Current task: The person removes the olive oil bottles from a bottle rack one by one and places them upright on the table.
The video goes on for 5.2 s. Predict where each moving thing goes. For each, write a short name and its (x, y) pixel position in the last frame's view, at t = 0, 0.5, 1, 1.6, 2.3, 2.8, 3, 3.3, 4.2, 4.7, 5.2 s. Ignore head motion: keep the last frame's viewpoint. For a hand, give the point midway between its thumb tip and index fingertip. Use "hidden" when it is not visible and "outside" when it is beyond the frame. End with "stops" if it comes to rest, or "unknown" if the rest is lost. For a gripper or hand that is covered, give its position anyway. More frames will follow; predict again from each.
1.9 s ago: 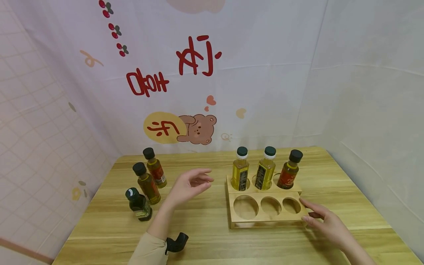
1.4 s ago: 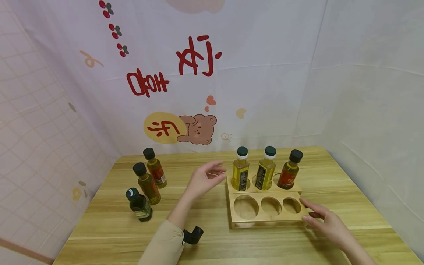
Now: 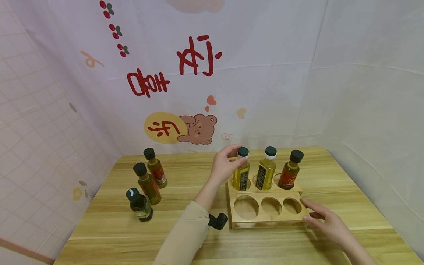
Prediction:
yellow oil bottle with black label and green cap: (241, 172) (240, 168) (228, 164) (203, 168) (183, 170) (177, 168) stops
left hand: (246, 153) (242, 150) (230, 144) (203, 149) (180, 151) (173, 150) (172, 149) (171, 148) (167, 151) (169, 161) (185, 170)

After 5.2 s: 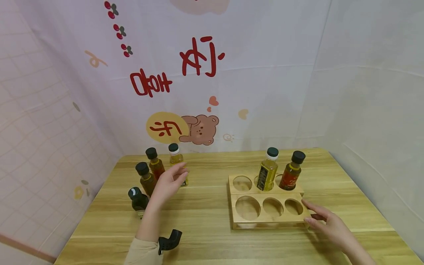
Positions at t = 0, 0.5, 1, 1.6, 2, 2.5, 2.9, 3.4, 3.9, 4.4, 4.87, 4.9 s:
yellow oil bottle with black label and green cap: (268, 171) (268, 171) (268, 171) (268, 171) (268, 171) (267, 171) (268, 171) (267, 172) (267, 171) (268, 168) (260, 169) (259, 169)
left hand: (188, 169) (212, 177) (234, 182) (258, 179) (265, 168) (272, 155) (274, 153) (275, 154) (273, 154) (271, 149) (264, 149) (263, 149)

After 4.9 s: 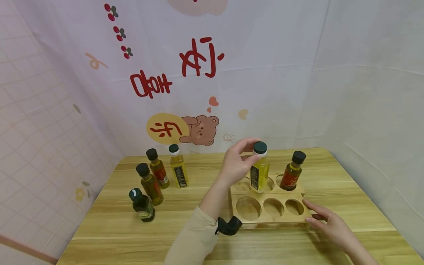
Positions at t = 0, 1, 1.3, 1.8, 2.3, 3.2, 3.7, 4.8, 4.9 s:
yellow oil bottle with black label and green cap: (259, 169) (229, 173) (218, 177) (200, 182) (185, 182) (173, 183) stops
left hand: (263, 149) (229, 155) (217, 158) (199, 163) (182, 164) (168, 166) (168, 165) (168, 179) (170, 180)

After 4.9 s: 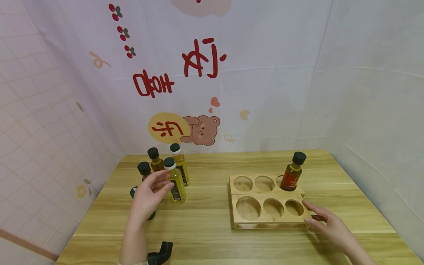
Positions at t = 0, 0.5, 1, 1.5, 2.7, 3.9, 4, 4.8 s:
left hand: (171, 179) (189, 185) (212, 191) (233, 194) (280, 189) (299, 162) stops

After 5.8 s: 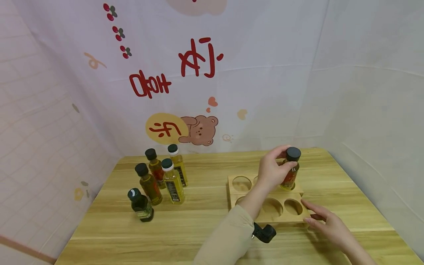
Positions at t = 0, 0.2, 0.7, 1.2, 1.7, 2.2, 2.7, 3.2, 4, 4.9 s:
oil bottle with red label and black cap: (290, 172) (289, 171) (279, 174) (262, 177) (244, 179) (225, 182) (203, 188) (188, 195) (166, 201) (165, 201)
left hand: (297, 154) (296, 154) (286, 158) (266, 160) (246, 161) (224, 164) (200, 171) (183, 178) (160, 184) (159, 184)

